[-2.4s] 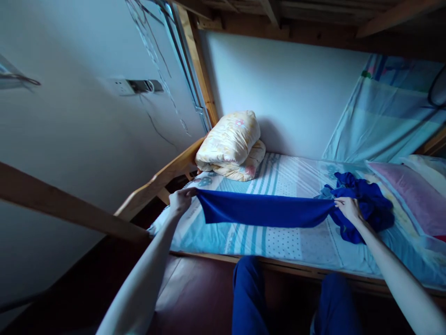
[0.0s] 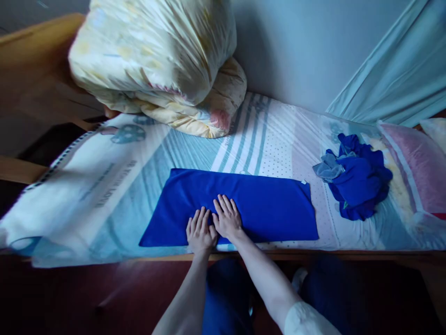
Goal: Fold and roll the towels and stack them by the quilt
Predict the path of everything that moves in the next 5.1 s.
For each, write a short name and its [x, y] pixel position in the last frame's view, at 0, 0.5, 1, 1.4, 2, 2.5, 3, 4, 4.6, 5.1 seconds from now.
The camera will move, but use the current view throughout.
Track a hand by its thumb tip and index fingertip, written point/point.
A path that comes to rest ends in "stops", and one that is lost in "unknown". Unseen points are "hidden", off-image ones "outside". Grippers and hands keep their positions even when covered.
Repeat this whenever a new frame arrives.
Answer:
left hand: [211, 223]/[210, 208] [212, 223]/[210, 207] [212, 223]/[210, 208] [211, 223]/[210, 208] [211, 223]/[210, 208] [210, 223]/[210, 208] [245, 215]/[250, 202] [226, 192]/[229, 181] [237, 211]/[238, 196] [235, 210]/[237, 195]
right hand: [213, 213]/[214, 198] [232, 214]/[233, 199] [267, 210]/[270, 196] [295, 207]/[300, 195] [250, 209]/[256, 195] [248, 211]/[252, 196] stops

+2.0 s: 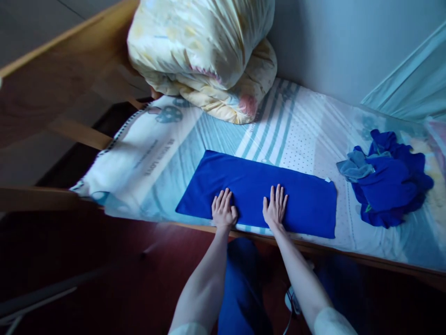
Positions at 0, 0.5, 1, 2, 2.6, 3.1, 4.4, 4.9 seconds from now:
left hand: [232, 205]/[232, 191] [231, 205]/[232, 191] [263, 202]/[269, 191] [248, 178]/[251, 169] [256, 198]/[258, 184] [254, 197]/[257, 182] [254, 196]/[257, 182] [258, 198]/[257, 188]
right hand: [268, 198]/[275, 185] [266, 199]/[271, 186] [266, 201]/[270, 187] [266, 201]/[270, 187] [265, 200]/[270, 187] [268, 199]/[270, 185] [268, 170]/[271, 168] [266, 169]/[271, 169]

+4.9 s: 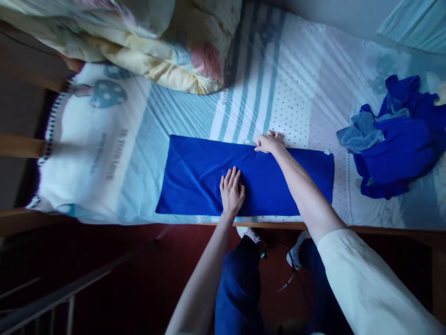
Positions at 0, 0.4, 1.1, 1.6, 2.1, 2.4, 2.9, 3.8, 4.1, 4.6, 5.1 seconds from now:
blue towel: [248, 179] [252, 180] [291, 266] hidden hidden outside [404, 235] [288, 185] [288, 191] [284, 187] [283, 185]
left hand: [244, 187]/[242, 175] [262, 217]/[260, 219] [219, 281]/[221, 263] unknown
right hand: [252, 149]/[258, 148] [257, 146]/[258, 149] [322, 141]/[315, 138] unknown

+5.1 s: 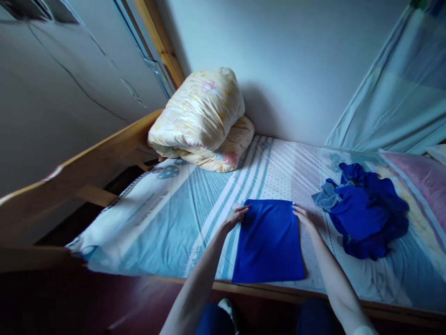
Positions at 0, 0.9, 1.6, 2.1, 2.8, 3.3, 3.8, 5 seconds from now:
blue towel: [269, 239] [267, 232] [267, 232] [267, 232] [270, 237] [271, 241] [270, 250] [272, 246]
left hand: [248, 208]/[250, 207] [251, 211]/[248, 199] [241, 243]/[244, 228] [241, 244]/[245, 229] [239, 261]/[237, 251] [237, 267]/[236, 272] [232, 277]/[233, 274] [236, 261]/[235, 263]
right hand: [291, 210]/[290, 207] [282, 210]/[286, 200] [283, 209]/[288, 199] [289, 238]/[291, 223] [301, 266]/[303, 262] [302, 269]/[303, 270] [304, 281]/[299, 280] [300, 265]/[301, 267]

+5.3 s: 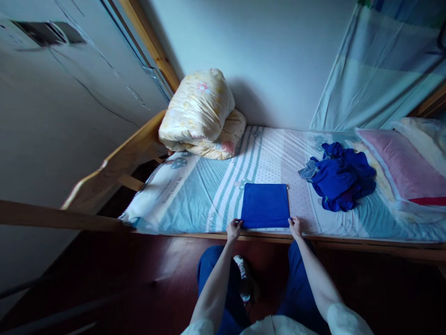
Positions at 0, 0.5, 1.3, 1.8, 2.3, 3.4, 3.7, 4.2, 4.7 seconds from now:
blue towel: [266, 206] [266, 205] [266, 207] [267, 210] [268, 212] [268, 212] [268, 211] [269, 216] [268, 215]
left hand: [241, 220]/[241, 222] [247, 227]/[250, 220] [242, 230]/[250, 223] [241, 229]/[247, 223] [244, 222]/[244, 220] [251, 231]/[253, 222] [241, 232]/[251, 219] [242, 233]/[251, 224] [243, 225]/[245, 220]
right hand: [288, 216]/[289, 219] [286, 223]/[282, 217] [286, 224]/[280, 221] [290, 229]/[285, 224] [292, 222]/[290, 221] [285, 230]/[282, 223] [290, 230]/[283, 220] [292, 231]/[285, 225] [292, 228]/[289, 221]

